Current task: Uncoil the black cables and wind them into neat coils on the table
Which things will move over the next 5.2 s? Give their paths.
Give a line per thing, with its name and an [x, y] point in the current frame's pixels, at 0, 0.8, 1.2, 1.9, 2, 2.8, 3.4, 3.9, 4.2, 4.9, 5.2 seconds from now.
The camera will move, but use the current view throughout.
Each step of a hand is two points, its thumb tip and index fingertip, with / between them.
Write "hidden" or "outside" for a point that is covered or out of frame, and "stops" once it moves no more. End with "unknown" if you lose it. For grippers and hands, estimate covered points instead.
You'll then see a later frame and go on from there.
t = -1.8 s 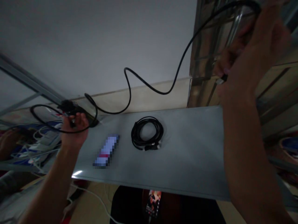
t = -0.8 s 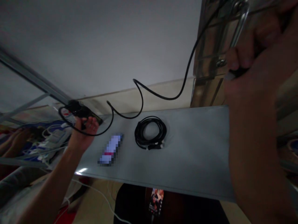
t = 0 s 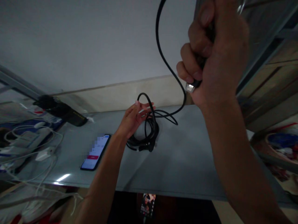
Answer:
black cable: [163, 111] [147, 117] [136, 121] [136, 101] [136, 101] [137, 105] [125, 104] [127, 108] [127, 106] [130, 94] [124, 102]
left hand: [140, 101]/[146, 110] [129, 107]/[136, 117] [118, 107]/[128, 116] [119, 106]/[130, 110] [119, 106]/[130, 108] [116, 106]/[124, 120] [114, 109]/[120, 110] [109, 108]/[121, 107] [109, 107]/[117, 104] [123, 110]/[124, 110] [123, 111]/[123, 108]
right hand: outside/[208, 26] [141, 35]/[152, 78] [120, 125]/[127, 115] [123, 91]/[138, 94] [122, 88]/[140, 92] [130, 86]/[141, 91] [113, 118]/[122, 114] [115, 101]/[128, 110] [112, 94]/[131, 105] [106, 90]/[126, 97] [112, 121]/[121, 116]

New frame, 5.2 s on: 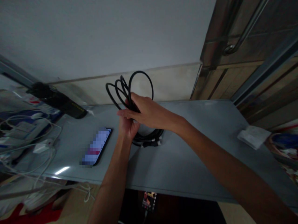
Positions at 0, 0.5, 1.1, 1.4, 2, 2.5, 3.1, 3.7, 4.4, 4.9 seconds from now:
black cable: [129, 92] [130, 100] [133, 108] [134, 113] [139, 118] [139, 109] [144, 116] [138, 97] [127, 114] [128, 113]
left hand: [127, 103]/[128, 100] [130, 101]/[137, 99] [125, 102]/[138, 98] [121, 101]/[134, 96] [135, 110]/[136, 102] [132, 108]/[134, 101] [134, 107]/[139, 99] [125, 100]/[130, 103] [115, 101]/[125, 106] [117, 101]/[124, 105]
right hand: [117, 113]/[127, 108] [118, 125]/[125, 119] [137, 123]/[133, 121] [140, 132]/[140, 128] [129, 158]/[136, 138] [131, 127]/[137, 115] [143, 107]/[146, 108] [130, 86]/[145, 90] [143, 82]/[146, 88] [134, 80]/[144, 97]

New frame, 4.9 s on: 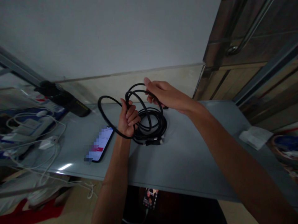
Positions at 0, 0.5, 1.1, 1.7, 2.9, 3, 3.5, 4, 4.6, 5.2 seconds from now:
black cable: [133, 111] [137, 105] [187, 125] [197, 126] [199, 126] [199, 126] [201, 124] stops
black cable: [150, 128] [150, 128] [150, 128] [150, 128] [147, 129] [147, 129] [145, 130] [128, 158] [139, 138] [139, 137]
left hand: [121, 100]/[128, 104] [133, 98]/[136, 102] [172, 130]/[174, 131] [165, 120]/[169, 116] [141, 116]/[144, 112] [141, 115]/[143, 111] [135, 112]/[134, 112] [124, 135]/[126, 125] [143, 164]/[142, 149] [141, 158]/[143, 155]
right hand: [139, 80]/[147, 96] [135, 103]/[141, 104] [183, 112]/[187, 117] [195, 112]/[192, 112] [179, 125]/[181, 116] [179, 124]/[180, 114] [176, 120]/[175, 114] [147, 141]/[144, 122] [146, 120]/[143, 109] [132, 134]/[129, 127]

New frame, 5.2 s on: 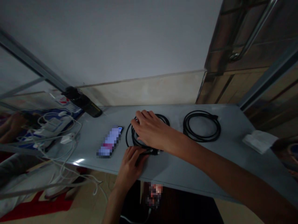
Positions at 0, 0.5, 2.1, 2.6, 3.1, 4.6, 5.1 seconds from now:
black cable: [144, 134] [144, 133] [148, 109] [145, 110] [136, 105] [149, 105] [156, 86]
left hand: [145, 155]/[147, 152] [142, 157]/[145, 152] [142, 103]/[139, 114] [155, 106]/[149, 117] [143, 83]/[141, 102] [138, 110]/[132, 122] [140, 96]/[133, 112]
right hand: [139, 132]/[136, 126] [146, 152]/[142, 153] outside unknown

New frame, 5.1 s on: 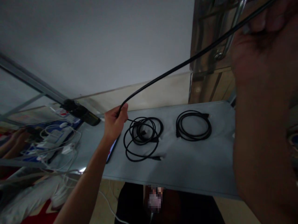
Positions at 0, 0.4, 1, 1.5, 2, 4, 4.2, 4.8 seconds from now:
black cable: [133, 96] [142, 120] [140, 127] [138, 133] [132, 137] [167, 80] [173, 98] [143, 93]
left hand: [127, 105]/[123, 119] [130, 76]/[129, 98] [129, 77]/[131, 104] [136, 93]/[131, 101] [145, 100]/[142, 109] [89, 95]/[83, 106] [84, 99]/[71, 111] [37, 96]/[39, 116]
right hand: outside [140, 77]/[143, 77] [130, 108]/[135, 105] [131, 112]/[123, 106] [129, 102]/[129, 104] unknown

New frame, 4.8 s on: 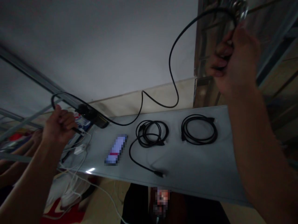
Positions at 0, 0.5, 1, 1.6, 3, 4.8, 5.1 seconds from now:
black cable: [151, 100] [163, 102] [187, 108] [182, 117] [162, 101] [148, 98] [143, 112]
left hand: [64, 103]/[62, 119] [128, 91]/[139, 100] [185, 121]/[189, 126] [155, 94]/[158, 102] [144, 93]/[145, 108] [155, 110]/[158, 105] [156, 109]/[158, 105]
right hand: [239, 31]/[229, 40] [223, 24]/[224, 45] [190, 30]/[195, 57] [162, 86]/[163, 102] [158, 50]/[174, 79] [131, 118]/[149, 112] [145, 120]/[151, 114]

